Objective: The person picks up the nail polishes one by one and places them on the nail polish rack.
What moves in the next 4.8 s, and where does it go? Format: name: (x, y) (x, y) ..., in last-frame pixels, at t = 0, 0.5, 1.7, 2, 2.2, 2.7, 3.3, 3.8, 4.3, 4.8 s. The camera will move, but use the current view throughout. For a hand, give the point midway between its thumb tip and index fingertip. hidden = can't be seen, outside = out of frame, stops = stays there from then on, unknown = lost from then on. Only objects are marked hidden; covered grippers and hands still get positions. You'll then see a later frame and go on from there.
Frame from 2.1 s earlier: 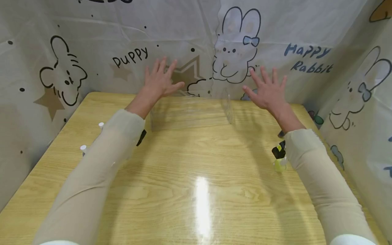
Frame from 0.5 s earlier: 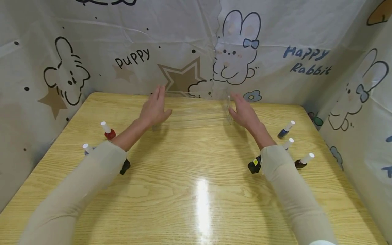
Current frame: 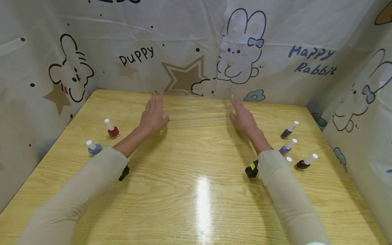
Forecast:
clear acrylic nail polish rack: (194, 110) (194, 111) (195, 111) (196, 111) (197, 111) (201, 109) (205, 108) (208, 108) stops
left hand: (165, 105) (160, 109) (157, 110) (158, 109) (159, 108) (162, 107) (167, 105) (170, 104) (173, 103) (173, 102)
right hand: (230, 105) (230, 107) (232, 107) (233, 108) (234, 109) (239, 110) (243, 111) (246, 111) stops

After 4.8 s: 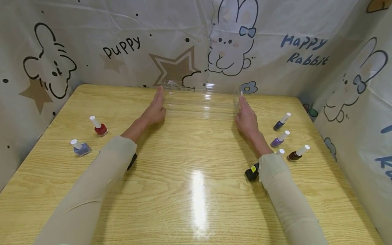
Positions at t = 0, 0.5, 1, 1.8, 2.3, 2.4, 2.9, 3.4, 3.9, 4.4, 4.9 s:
yellow nail polish bottle: (279, 154) (279, 154) (279, 154) (279, 154) (279, 154) (279, 154) (279, 154) (277, 158) (276, 157) (270, 156) (258, 146)
right hand: (240, 105) (239, 104) (231, 100) (271, 114) (285, 135) (287, 139) (282, 156) (275, 157) (271, 155) (266, 154) (255, 144)

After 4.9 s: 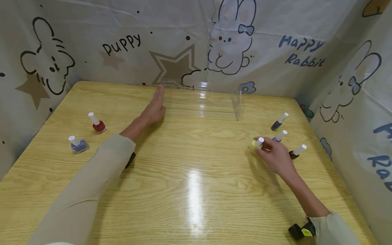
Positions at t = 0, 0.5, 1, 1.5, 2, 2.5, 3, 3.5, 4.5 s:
yellow nail polish bottle: (257, 144) (240, 130) (228, 111) (209, 96) (199, 82) (189, 79) (182, 78) (182, 78) (177, 81)
right hand: (253, 143) (238, 131) (227, 114) (210, 99) (199, 86) (190, 82) (183, 79) (183, 81) (179, 83)

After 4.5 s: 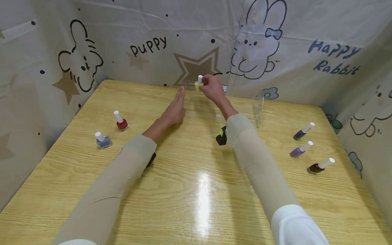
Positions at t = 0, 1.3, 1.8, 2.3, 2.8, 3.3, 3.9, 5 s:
right hand: (200, 85) (202, 83) (215, 81) (255, 91) (291, 112) (306, 128) (324, 143) (317, 161)

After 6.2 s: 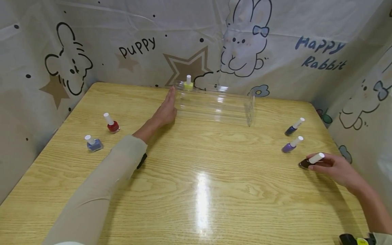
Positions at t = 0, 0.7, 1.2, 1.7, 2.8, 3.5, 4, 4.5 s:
dark brown nail polish bottle: (311, 161) (312, 145) (301, 132) (281, 112) (237, 86) (225, 79) (220, 79) (219, 82)
right hand: (305, 162) (306, 148) (296, 135) (276, 115) (234, 91) (223, 85) (218, 84) (217, 87)

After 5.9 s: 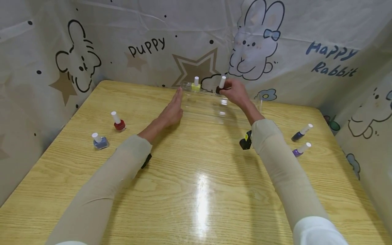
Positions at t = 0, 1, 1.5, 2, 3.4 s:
right hand: (219, 90) (222, 91) (230, 95) (238, 102) (294, 132)

